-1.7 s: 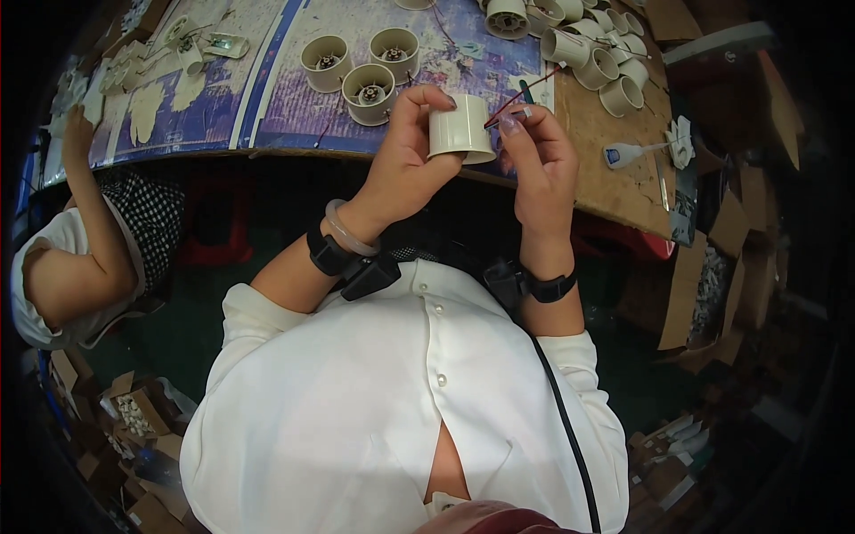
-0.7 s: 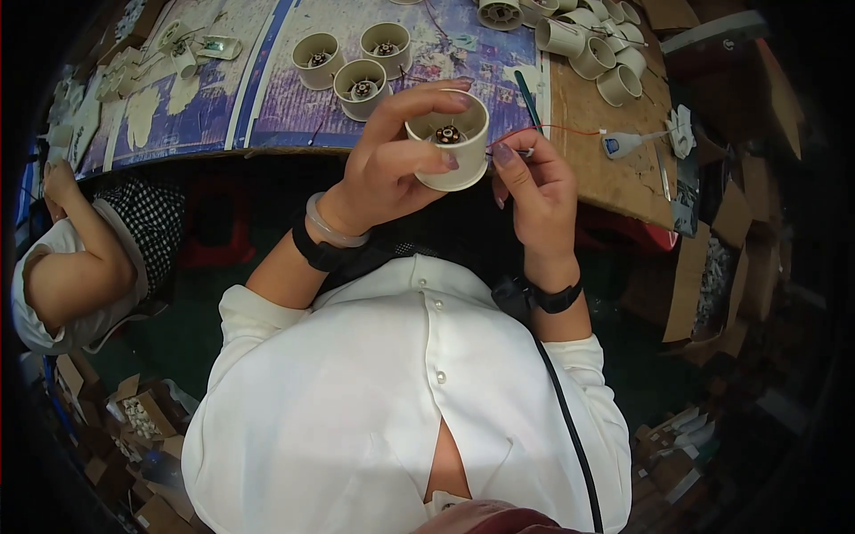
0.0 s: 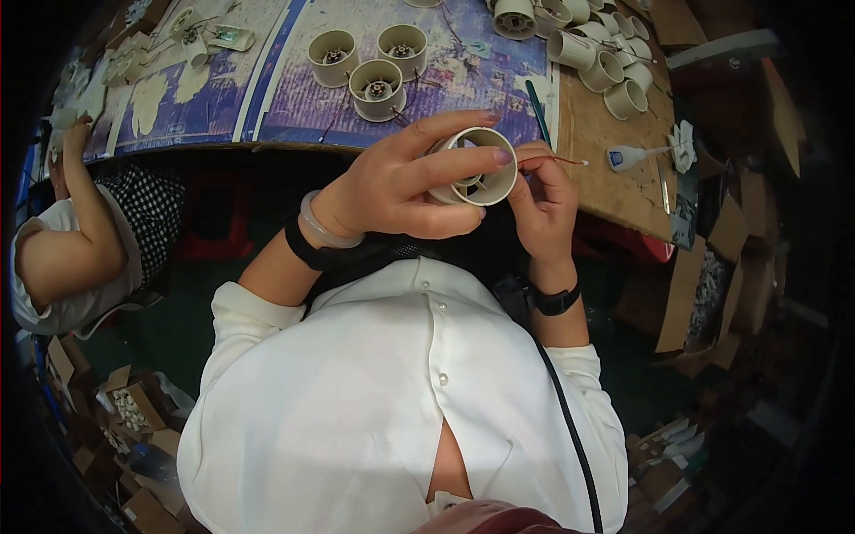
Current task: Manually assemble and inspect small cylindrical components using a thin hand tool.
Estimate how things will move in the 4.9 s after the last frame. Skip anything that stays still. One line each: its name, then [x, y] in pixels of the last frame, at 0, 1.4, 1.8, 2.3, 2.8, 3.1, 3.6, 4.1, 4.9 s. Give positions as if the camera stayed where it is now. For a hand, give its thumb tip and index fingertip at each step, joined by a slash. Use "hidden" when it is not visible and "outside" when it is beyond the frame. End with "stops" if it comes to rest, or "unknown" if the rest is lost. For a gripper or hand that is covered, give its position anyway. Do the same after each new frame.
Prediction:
cream cylindrical motor housing with wires: [474, 168] [456, 158] [463, 131] [472, 135] [472, 138] [465, 143] [486, 146] [476, 140] [475, 138]
teal tweezers: [537, 109] [537, 109] [537, 109] [537, 109] [537, 109] [537, 109] [539, 112] [558, 119] [524, 127]
left hand: [466, 200]/[468, 207] [470, 187]/[465, 153] [461, 153]/[460, 97] [466, 147]/[478, 98] [472, 167]/[471, 110] [472, 159]/[470, 115] [480, 169]/[490, 114] [474, 170]/[490, 111] [473, 171]/[483, 107]
right hand: [493, 175]/[500, 168] [488, 176]/[492, 169] [497, 156]/[503, 152] [499, 142]/[509, 129] [493, 164]/[506, 172] [484, 184]/[486, 185] [548, 134]/[554, 113] [542, 129]/[546, 113] [491, 144]/[498, 136]

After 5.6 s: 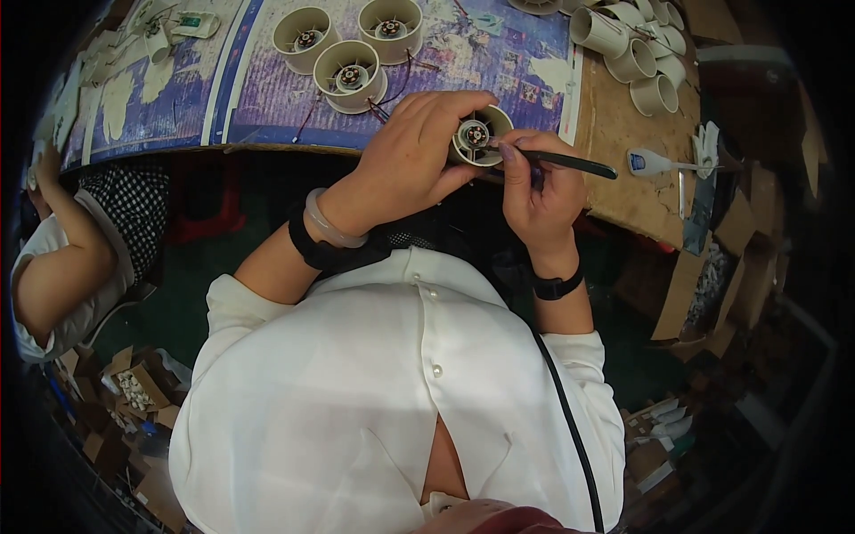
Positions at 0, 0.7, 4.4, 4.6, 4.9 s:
teal tweezers: [553, 159] [555, 168] [548, 175] [542, 180] [552, 182]
right hand: [497, 147]/[507, 142] [513, 153]/[527, 143] [509, 153]/[521, 144] stops

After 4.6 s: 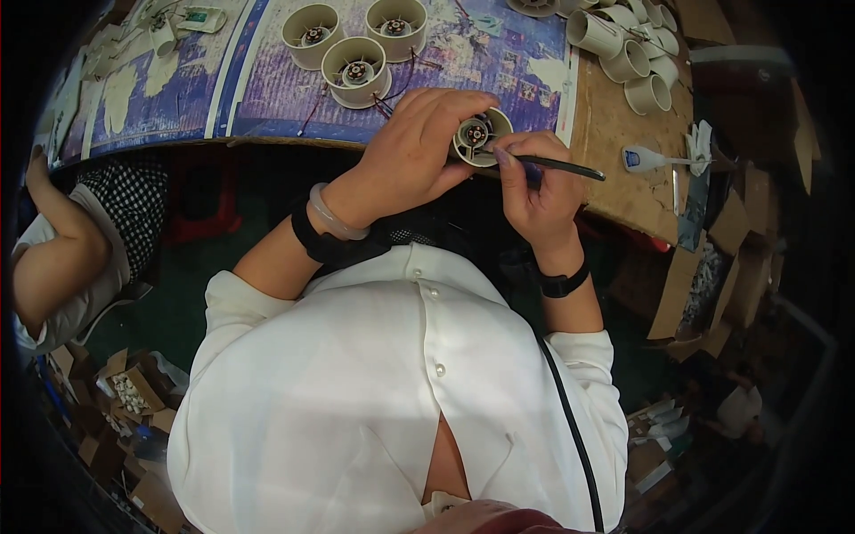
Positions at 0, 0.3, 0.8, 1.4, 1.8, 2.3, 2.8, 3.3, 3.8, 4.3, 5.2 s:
cream cylindrical motor housing with wires: [482, 136] [483, 136] [485, 132] [410, 62] [391, 53] [383, 56] stops
cream cylindrical motor housing with wires: [534, 5] [534, 5] [534, 5] [534, 5] outside [518, 41] [509, 130] [507, 140] [497, 138] [494, 147] [492, 149]
teal tweezers: [544, 162] [553, 167] [618, 191] [591, 114] [584, 134] stops
left hand: [474, 163]/[492, 106] [477, 163]/[492, 104] [477, 161]/[500, 104] [414, 90]/[409, 27] [412, 82]/[403, 14] [493, 143]/[478, 52] [464, 82]/[501, 56] [480, 112]/[505, 64] [485, 144]/[492, 78] [490, 156]/[513, 125] [490, 166]/[524, 143]
right hand: [503, 148]/[514, 139] [506, 150]/[519, 142] [545, 150]/[559, 145] [568, 112]/[581, 100] [548, 5]/outside [551, 41]/[559, 28] [537, 122]/[554, 103] [514, 135]/[522, 128] [531, 167]/[545, 159] [524, 142]/[531, 137] [524, 155]/[538, 155]

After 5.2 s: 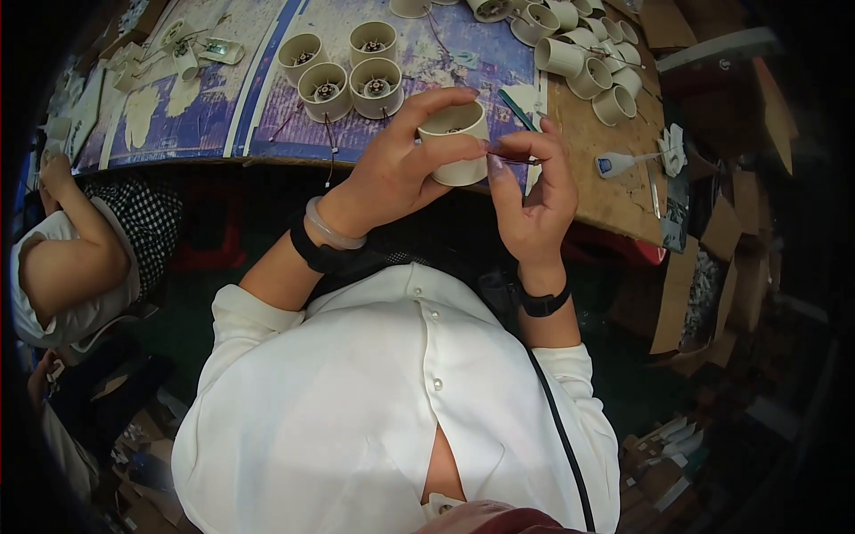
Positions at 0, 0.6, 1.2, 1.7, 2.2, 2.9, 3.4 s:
teal tweezers: [520, 113] [520, 113] [520, 113] [520, 113] [516, 109] [573, 137] [522, 162]
left hand: [468, 176]/[488, 146] [464, 170]/[479, 126] [462, 169]/[463, 105] [472, 163]/[444, 127] [464, 177]/[467, 126] stops
right hand: [493, 160]/[504, 157] [494, 166]/[501, 162] [488, 170]/[492, 168] [529, 156]/[543, 134] [540, 138]/[535, 117] [561, 145]/[566, 138] [499, 170]/[506, 160]

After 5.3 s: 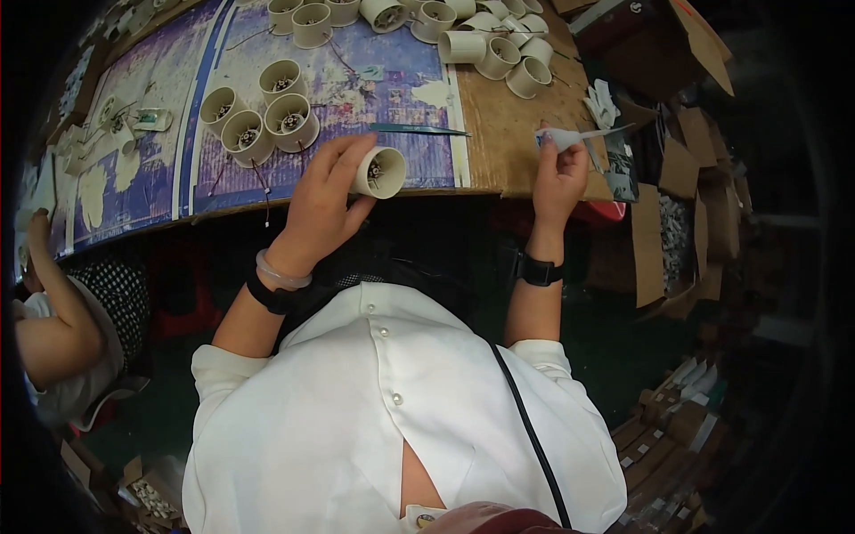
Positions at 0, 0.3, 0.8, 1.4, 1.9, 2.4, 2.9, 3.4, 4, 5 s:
cream cylindrical motor housing with wires: [379, 172] [376, 170] [372, 167] [348, 135] [324, 144] [321, 149] [324, 152] [343, 162] [341, 164] [336, 165]
small glue bottle with long nozzle: [558, 139] [537, 136] [550, 158] [542, 160] [481, 171] [475, 188] [468, 188] [473, 193] [469, 195] [459, 197]
right hand: [541, 137]/[548, 129] [529, 138]/[533, 133] [541, 162]/[553, 163] [540, 165]/[533, 133] [508, 169]/[472, 150] [491, 175]/[474, 169] [480, 175]/[469, 167] [485, 176]/[481, 167] [482, 180]/[481, 172] [477, 187]/[474, 176]

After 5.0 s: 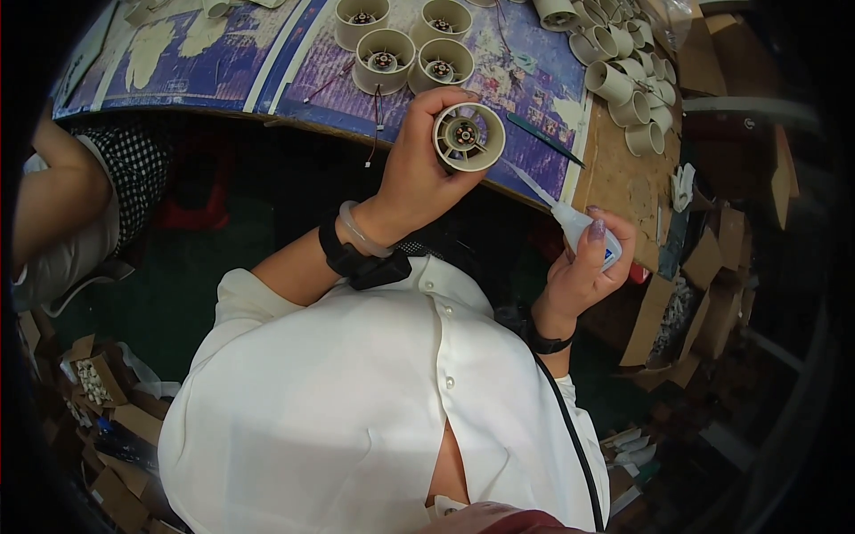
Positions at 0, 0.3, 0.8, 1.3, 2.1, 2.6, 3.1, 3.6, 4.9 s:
cream cylindrical motor housing with wires: [469, 136] [467, 136] [468, 137] [468, 137] [273, 69] [231, 51] stops
cream cylindrical motor housing with wires: [383, 61] [383, 61] [383, 61] [383, 61] [383, 61] [383, 61] [353, 91] [375, 99] [396, 108]
small glue bottle with long nozzle: [588, 235] [587, 235] [586, 234] [587, 235] [598, 193] [552, 144] [545, 143] [540, 150] [531, 167]
right hand: [595, 228]/[592, 215] [594, 228]/[591, 215] [593, 227]/[590, 216] [593, 229]/[590, 217] [620, 186]/[603, 174] [569, 130]/[548, 119] [564, 129]/[545, 119] [559, 135]/[541, 126] [551, 151]/[532, 145]

